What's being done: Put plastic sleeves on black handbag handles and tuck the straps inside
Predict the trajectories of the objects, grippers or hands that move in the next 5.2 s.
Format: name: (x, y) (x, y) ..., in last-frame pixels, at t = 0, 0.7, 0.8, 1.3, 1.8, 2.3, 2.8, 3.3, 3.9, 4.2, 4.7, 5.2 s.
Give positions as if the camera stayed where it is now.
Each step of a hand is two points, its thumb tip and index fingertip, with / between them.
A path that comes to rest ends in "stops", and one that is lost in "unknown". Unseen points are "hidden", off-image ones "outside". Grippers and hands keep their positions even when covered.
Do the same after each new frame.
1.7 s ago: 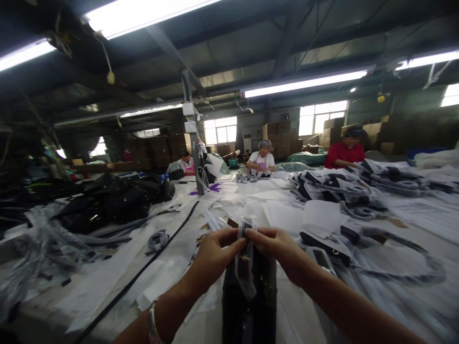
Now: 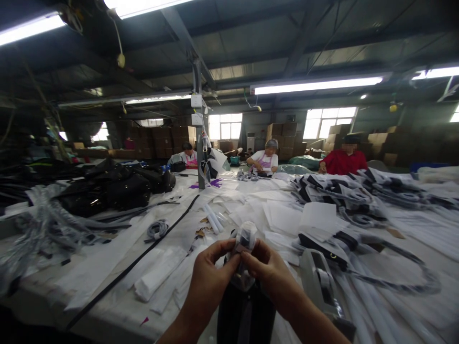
black handbag with plastic-wrapped handles: (246, 311) (246, 310) (246, 309) (247, 309) (246, 307) (247, 302) (248, 303) (247, 308) (247, 309) (247, 309) (248, 309) (273, 296)
left hand: (244, 255)/(241, 242) (234, 258)/(236, 245) (236, 264)/(238, 242) (239, 269)/(243, 243) (247, 252)/(240, 244) (245, 251)/(234, 242) (244, 252)/(233, 244) (250, 262)/(243, 252) (249, 265)/(243, 257) (247, 262)/(243, 255) (251, 264)/(249, 259) (225, 240)/(229, 236)
right hand: (242, 252)/(240, 247) (236, 255)/(237, 254) (236, 256)/(239, 252) (248, 256)/(243, 249) (276, 265)/(273, 261) (345, 300)/(336, 306) (350, 338)/(351, 342) (262, 273)/(261, 284) (248, 263)/(260, 283) (250, 262)/(259, 283) (263, 251)/(256, 259) (263, 200)/(257, 205)

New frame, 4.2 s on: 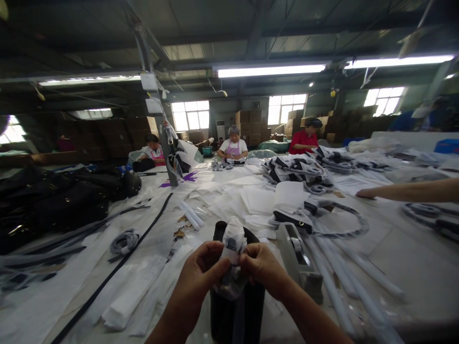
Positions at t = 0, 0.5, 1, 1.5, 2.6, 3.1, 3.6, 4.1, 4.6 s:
black handbag with plastic-wrapped handles: (237, 296) (238, 297) (259, 276) (241, 267) stops
hang tag on a string: hidden hidden hidden hidden hidden hidden (176, 232) (191, 244) (215, 254)
left hand: (231, 258)/(227, 250) (236, 259)/(233, 253) (205, 238)/(210, 233) (224, 263)/(224, 249) (189, 218)/(188, 216) (186, 210)/(184, 207) (181, 188)/(183, 189) (200, 191)/(203, 190) (182, 197)/(187, 195)
right hand: (235, 255)/(245, 271) (247, 242)/(240, 251) (240, 188)/(235, 195) (232, 196)/(231, 200) unknown

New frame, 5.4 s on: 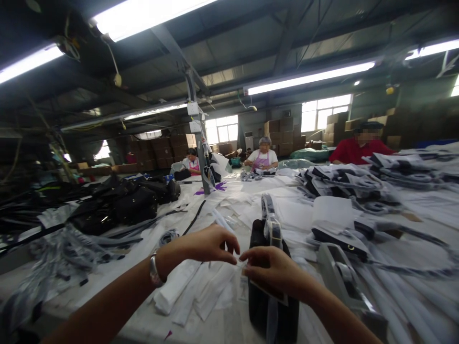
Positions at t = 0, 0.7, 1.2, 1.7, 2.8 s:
hang tag on a string: (269, 290) (319, 276) (311, 273) (312, 288) hidden
left hand: (238, 260)/(241, 256) (276, 246)/(278, 244) (275, 241)/(277, 240) (265, 238)/(265, 232) (278, 263)/(277, 237)
right hand: (246, 272)/(239, 264) (298, 247)/(296, 251) (288, 242)/(285, 247) unknown

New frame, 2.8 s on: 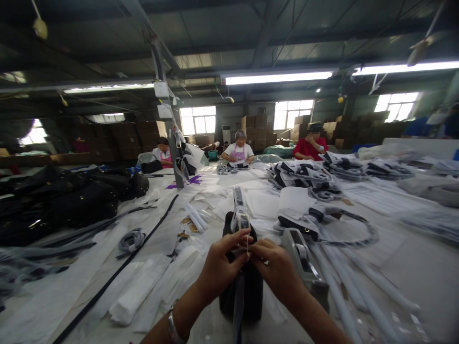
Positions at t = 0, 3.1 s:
left hand: (247, 254)/(248, 228) (173, 266)/(180, 264)
right hand: (250, 252)/(242, 252) (212, 176)/(213, 179)

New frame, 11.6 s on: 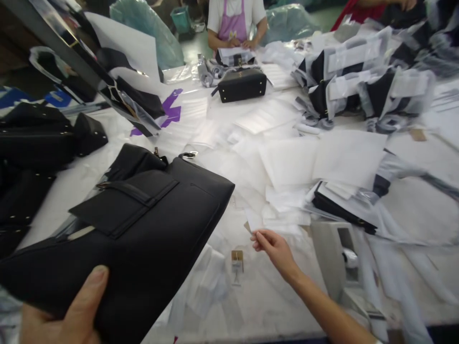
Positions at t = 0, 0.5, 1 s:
black handbag with front strap: hidden (186, 283) outside
small brown paper scrap: (248, 227) (254, 248) hidden
right hand: (256, 237)/(252, 236) (262, 282)/(257, 263) unknown

